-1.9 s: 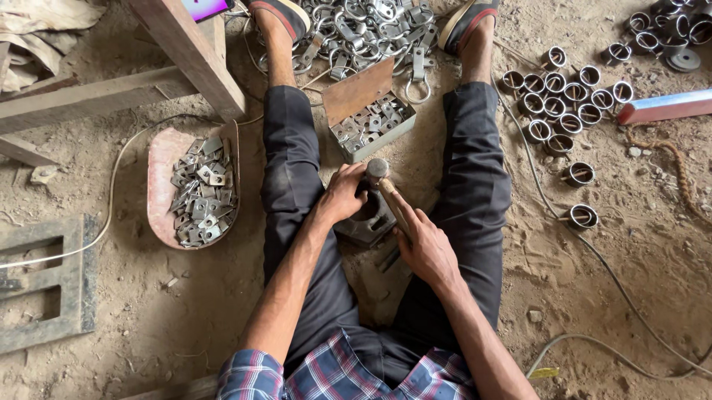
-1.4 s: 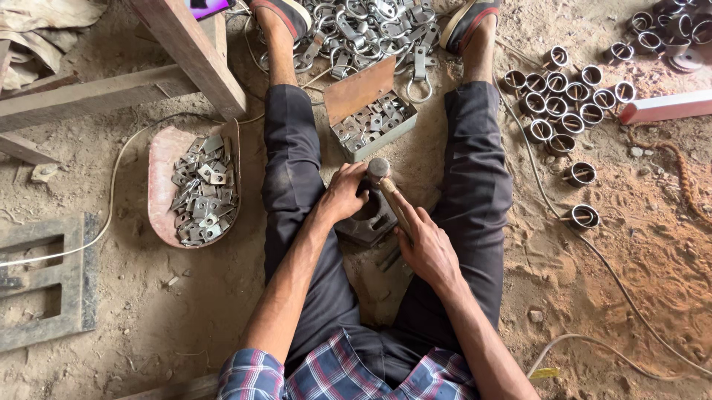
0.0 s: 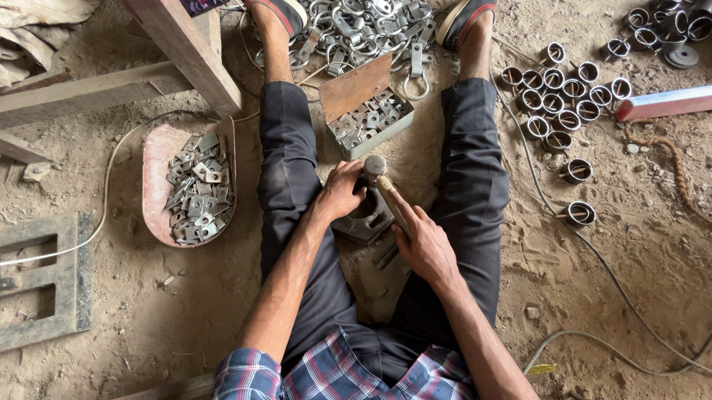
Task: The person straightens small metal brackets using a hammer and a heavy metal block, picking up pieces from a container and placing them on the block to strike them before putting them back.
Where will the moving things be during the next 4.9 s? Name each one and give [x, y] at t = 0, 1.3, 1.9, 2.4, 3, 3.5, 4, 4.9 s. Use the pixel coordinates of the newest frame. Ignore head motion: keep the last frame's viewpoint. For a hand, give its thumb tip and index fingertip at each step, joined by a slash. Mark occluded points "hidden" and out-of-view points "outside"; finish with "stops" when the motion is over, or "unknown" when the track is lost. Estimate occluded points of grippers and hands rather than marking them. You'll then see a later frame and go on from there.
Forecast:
wooden-handled hammer: [387, 189] [388, 189] [467, 183] [387, 171] [376, 200] [421, 171] [428, 171] [410, 171]
left hand: [365, 190]/[369, 165] [356, 185]/[365, 162] [335, 157]/[345, 150] [332, 153]/[338, 141] [337, 160]/[345, 151] [371, 191]/[379, 182] [340, 158]/[350, 154] [353, 176]/[368, 177]
right hand: [394, 229]/[396, 185] [398, 227]/[394, 186] [432, 218]/[469, 204] [400, 214]/[398, 174] [393, 239]/[386, 199] [414, 217]/[428, 181] [418, 216]/[432, 185] [409, 217]/[420, 184]

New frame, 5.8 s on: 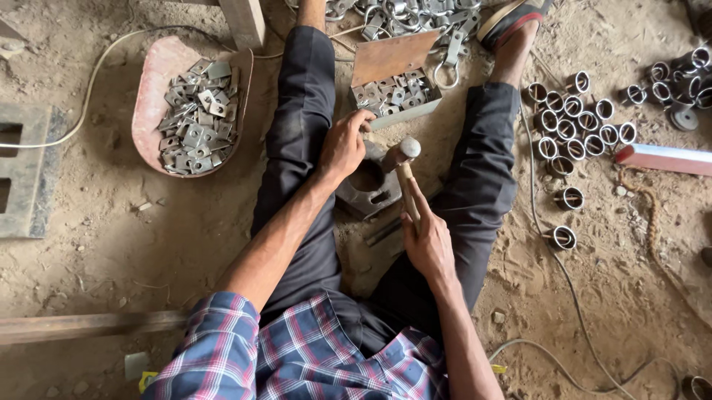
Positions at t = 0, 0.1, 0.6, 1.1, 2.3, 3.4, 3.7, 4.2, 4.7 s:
wooden-handled hammer: [405, 172] [407, 174] [452, 159] [455, 163] [411, 163] [429, 160] [434, 160] [440, 158] [404, 168]
left hand: [356, 131]/[371, 119] [362, 136]/[373, 124] [374, 154]/[394, 153] [376, 158]/[392, 157] [376, 163]/[386, 148] [376, 163]/[383, 159] [384, 173]/[392, 154] [346, 117]/[358, 101] [365, 130]/[375, 123]
right hand: [403, 216]/[412, 175] [402, 213]/[416, 175] [429, 202]/[459, 173] [431, 206]/[461, 179] [407, 206]/[423, 168] [417, 205]/[438, 171] [420, 205]/[443, 172] [421, 201]/[442, 170] [398, 208]/[414, 172]

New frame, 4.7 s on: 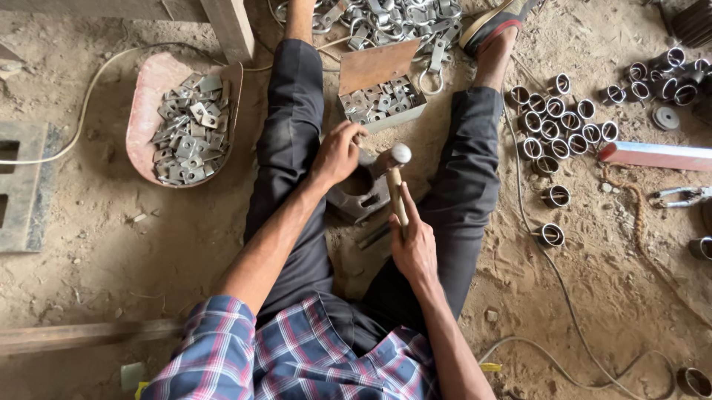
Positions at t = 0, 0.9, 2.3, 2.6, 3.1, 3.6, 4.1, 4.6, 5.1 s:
left hand: [356, 141]/[366, 133] [361, 143]/[355, 143] [393, 83]/[389, 75] [391, 84]/[398, 83] [387, 91]/[389, 93] [380, 108]/[390, 97] [386, 102]/[400, 81] [360, 96]/[368, 90] [191, 150]/[174, 142]
right hand: [391, 216]/[405, 180] [393, 221]/[402, 180] [400, 218]/[409, 175] [398, 220]/[409, 179] [397, 220]/[408, 179] [398, 221]/[408, 179] [396, 221]/[407, 179] [403, 220]/[413, 179] [401, 229]/[411, 183]

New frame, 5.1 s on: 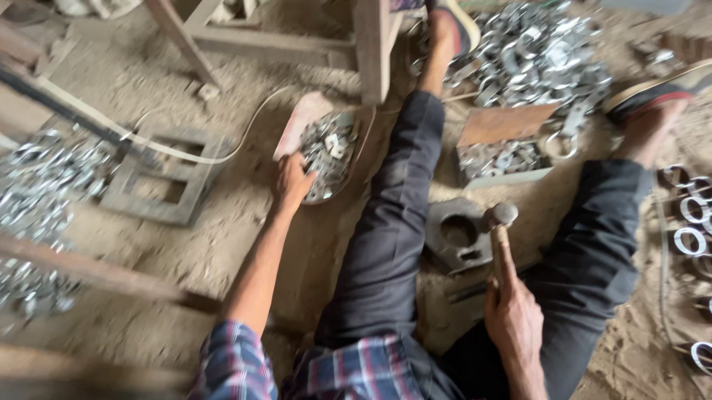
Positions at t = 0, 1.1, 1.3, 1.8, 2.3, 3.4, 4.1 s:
wooden-handled hammer: [501, 237] [558, 235] [553, 235] [550, 239] [506, 225] [486, 219] [542, 224]
left hand: [313, 174]/[304, 166] [484, 212]/[483, 205] [481, 216]/[481, 207] [484, 226]/[482, 203] [451, 188]/[461, 173] [443, 187]/[459, 171] [492, 231]/[486, 212]
right hand: [489, 282]/[507, 238] [525, 275]/[564, 254] [521, 273]/[561, 253] [520, 277]/[555, 262] [502, 265]/[517, 224] [489, 261]/[497, 222] [519, 267]/[552, 238]

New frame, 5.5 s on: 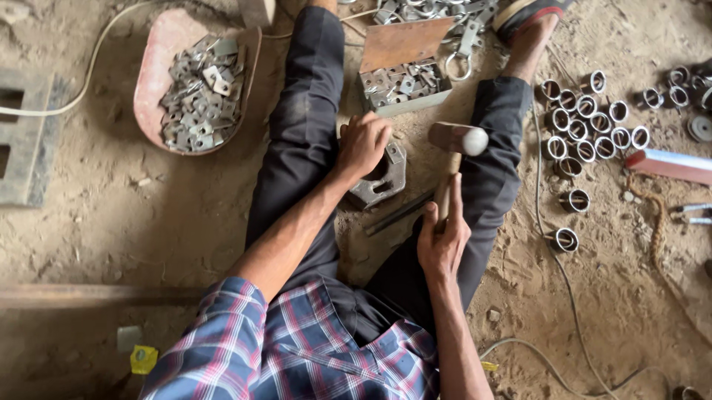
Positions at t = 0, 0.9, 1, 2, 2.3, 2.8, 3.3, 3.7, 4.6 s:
wooden-handled hammer: [454, 158] [412, 150] [422, 146] [408, 153] [451, 147] [456, 155] [400, 161] [444, 162] [424, 154]
left hand: [388, 126]/[389, 131] [373, 135]/[381, 105] [376, 140]/[387, 109] [368, 129]/[375, 113] [401, 156]/[387, 137] [355, 116]/[363, 99] [356, 120]/[368, 102] [354, 119]/[363, 102] [383, 137]/[382, 125]
right hand: [432, 203]/[461, 175] [409, 195]/[424, 159] [414, 192]/[434, 159] [408, 195]/[427, 158] [433, 190]/[462, 159] [431, 197]/[463, 171] [401, 205]/[411, 165] [424, 203]/[450, 179] [412, 199]/[432, 165]

